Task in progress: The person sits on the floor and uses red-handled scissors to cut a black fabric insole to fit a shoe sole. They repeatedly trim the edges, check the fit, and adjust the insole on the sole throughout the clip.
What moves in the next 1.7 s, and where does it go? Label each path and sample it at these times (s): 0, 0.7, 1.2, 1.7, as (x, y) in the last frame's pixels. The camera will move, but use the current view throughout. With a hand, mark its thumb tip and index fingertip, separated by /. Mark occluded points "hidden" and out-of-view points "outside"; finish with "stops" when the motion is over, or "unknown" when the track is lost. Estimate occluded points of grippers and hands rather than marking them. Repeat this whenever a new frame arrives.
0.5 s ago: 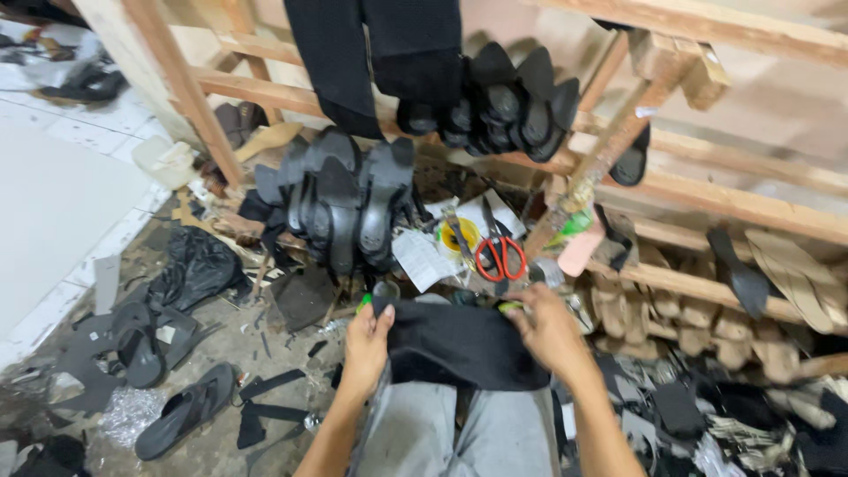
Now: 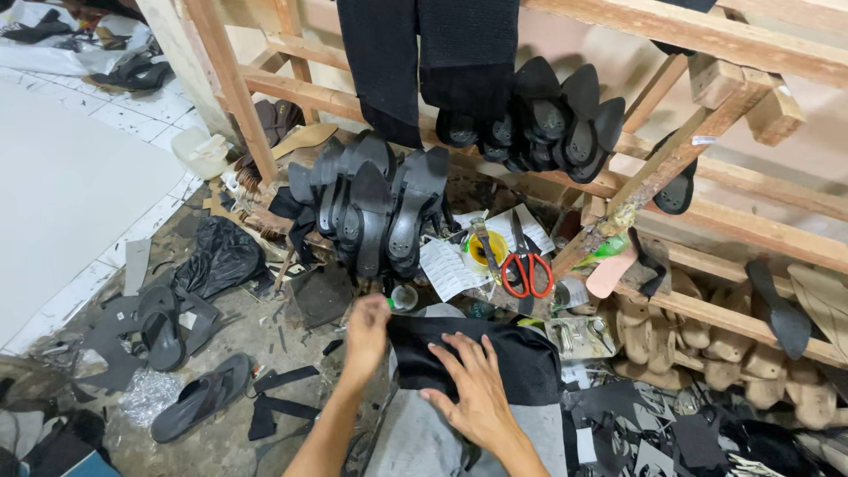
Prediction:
black fabric piece: (477, 359) (464, 341) (476, 350) (527, 338)
black pointed shoe sole: (368, 219) (371, 206) (373, 249) (459, 349)
left hand: (385, 299)/(382, 294) (374, 203)/(359, 196) (371, 244)/(378, 237) (453, 322)/(469, 311)
right hand: (422, 396)/(433, 346) (424, 351)/(438, 308) (450, 339)/(454, 319) (523, 312)/(522, 299)

